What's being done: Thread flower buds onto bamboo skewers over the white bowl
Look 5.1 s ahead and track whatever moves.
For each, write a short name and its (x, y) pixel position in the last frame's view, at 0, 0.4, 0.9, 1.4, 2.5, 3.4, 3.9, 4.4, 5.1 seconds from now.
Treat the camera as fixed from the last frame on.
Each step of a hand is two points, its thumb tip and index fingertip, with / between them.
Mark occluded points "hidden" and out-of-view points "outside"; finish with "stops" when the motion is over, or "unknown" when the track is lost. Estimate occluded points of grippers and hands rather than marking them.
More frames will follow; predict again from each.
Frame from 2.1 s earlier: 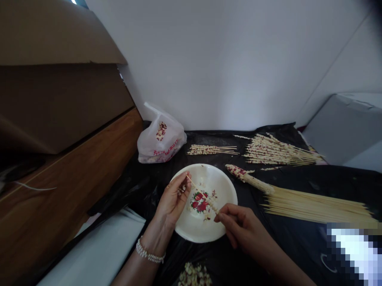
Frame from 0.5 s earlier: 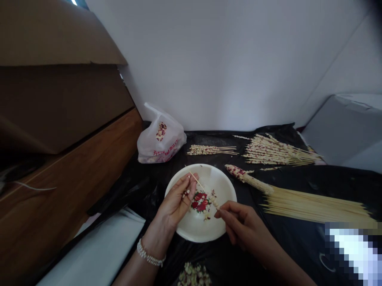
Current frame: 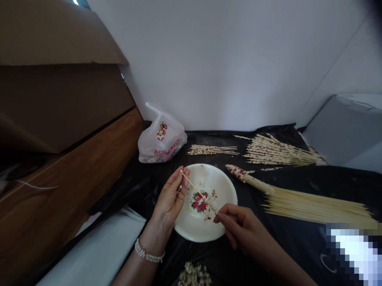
handful of small pale buds: (180, 189) (180, 189) (180, 189) (179, 189) hidden (198, 203) (184, 190) (191, 190) (190, 188)
right hand: (215, 212)/(213, 226) (216, 211)/(213, 225) (216, 211)/(213, 225) (217, 213)/(214, 226) (216, 211)/(213, 224) (219, 207)/(218, 218) stops

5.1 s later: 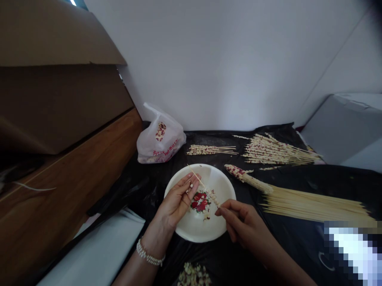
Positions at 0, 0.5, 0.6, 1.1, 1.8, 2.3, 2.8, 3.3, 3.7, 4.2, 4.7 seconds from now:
bamboo skewer with threaded buds: (210, 195) (209, 195) (208, 195) (203, 201) stops
handful of small pale buds: (189, 188) (183, 188) (182, 187) stops
left hand: (191, 185)/(190, 172) (182, 177)/(185, 172) (182, 177)/(184, 171) (178, 175)/(178, 169) (178, 176)/(177, 168) (178, 176)/(178, 169) (178, 175)/(178, 169) (176, 174)/(178, 170) (176, 174)/(178, 170) (177, 174)/(179, 171) (178, 176)/(180, 172)
right hand: (218, 206)/(217, 218) (217, 206)/(216, 219) (217, 207)/(216, 219) (213, 214)/(211, 227) stops

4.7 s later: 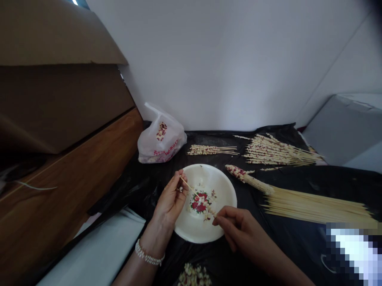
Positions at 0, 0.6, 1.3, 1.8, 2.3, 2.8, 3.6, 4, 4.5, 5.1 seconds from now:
bamboo skewer with threaded buds: (205, 203) (205, 203) (206, 202) (208, 199) (212, 195) (211, 196) (205, 201) stops
handful of small pale buds: (180, 189) (181, 190) (183, 191) (190, 196) (196, 199) (192, 191) (181, 188) (181, 188) stops
left hand: (179, 176)/(180, 172) (181, 175)/(181, 172) (183, 175)/(185, 174) (195, 180)/(197, 179) (200, 186)/(203, 181) (197, 194)/(195, 175) (183, 179)/(182, 172) (182, 178)/(182, 171) (181, 177)/(181, 171) (179, 176)/(180, 171)
right hand: (214, 215)/(212, 228) (214, 215)/(213, 228) (216, 215)/(214, 227) (216, 211)/(216, 223) (218, 209)/(220, 222) (218, 207)/(218, 221) (215, 214)/(213, 228) stops

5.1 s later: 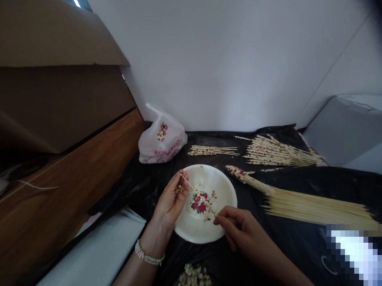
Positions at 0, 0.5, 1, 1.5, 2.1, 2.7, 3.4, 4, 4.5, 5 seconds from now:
bamboo skewer with threaded buds: (206, 203) (206, 203) (206, 203) (206, 203) (207, 203) (208, 203) (211, 200) (213, 198) (213, 202) (232, 207)
handful of small pale buds: (179, 189) (180, 189) (180, 189) (181, 189) (182, 191) (184, 192) (198, 199) (186, 194) (184, 194) (187, 188)
left hand: (180, 176)/(181, 171) (180, 176)/(181, 172) (181, 176)/(181, 172) (182, 176)/(183, 172) (183, 176)/(183, 173) (186, 178)/(188, 176) (203, 186)/(204, 185) (194, 191)/(194, 177) (190, 184)/(190, 175) (191, 180)/(191, 172)
right hand: (216, 216)/(214, 229) (216, 215)/(213, 228) (216, 216)/(214, 229) (215, 215)/(213, 228) (216, 215)/(214, 228) (216, 214)/(214, 227) (218, 209)/(218, 222) (221, 207)/(220, 219) (221, 212)/(219, 222) (235, 211)/(232, 219)

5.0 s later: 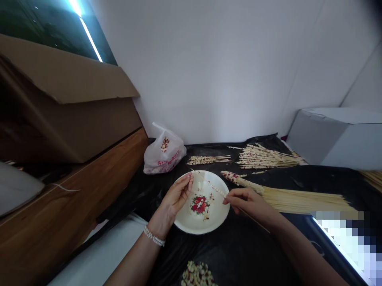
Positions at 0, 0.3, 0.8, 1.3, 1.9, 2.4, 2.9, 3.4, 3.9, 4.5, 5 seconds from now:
bamboo skewer with threaded buds: (222, 195) (218, 201) (209, 209) (208, 211) (207, 212) (205, 212) (204, 213) (203, 213) (205, 212) (207, 209) (209, 207)
handful of small pale buds: (186, 187) (185, 187) (185, 187) (185, 187) (186, 187) (186, 186) (183, 190) (180, 192) (184, 195) (192, 200) (186, 196)
left hand: (190, 179)/(189, 173) (188, 180)/(188, 176) (187, 181)/(187, 176) (188, 181)/(187, 176) (187, 181)/(187, 176) (187, 181)/(187, 177) (183, 177)/(186, 177) (185, 178)/(185, 178) (191, 181)/(191, 180) (200, 186)/(201, 187) (191, 198)/(191, 180)
right hand: (225, 196)/(224, 206) (221, 206)/(223, 217) (209, 215)/(213, 227) (209, 217)/(212, 227) (207, 218)/(212, 227) (205, 218)/(210, 227) (201, 220)/(209, 230) (202, 222)/(209, 233) (203, 220)/(209, 230) (205, 214)/(211, 225) (206, 212)/(211, 224)

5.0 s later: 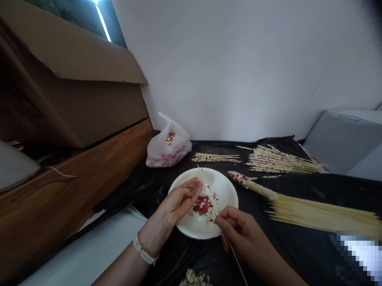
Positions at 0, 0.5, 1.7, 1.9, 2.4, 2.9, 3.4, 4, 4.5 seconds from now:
bamboo skewer with threaded buds: (215, 211) (215, 211) (215, 212) (215, 212) (210, 225) stops
handful of small pale buds: (189, 195) (184, 194) (187, 194) (187, 194) (185, 191) (183, 188) stops
left hand: (195, 198)/(196, 178) (187, 179)/(190, 181) (194, 190)/(197, 177) (192, 184)/(196, 177) (190, 183)/(194, 174) (189, 181)/(188, 170) stops
right hand: (212, 217)/(218, 232) (212, 217)/(217, 232) (213, 219)/(218, 232) (213, 219)/(218, 234) (207, 233)/(212, 242) (207, 234)/(211, 244) (208, 233)/(212, 242) (210, 227)/(211, 241) (210, 229)/(211, 241)

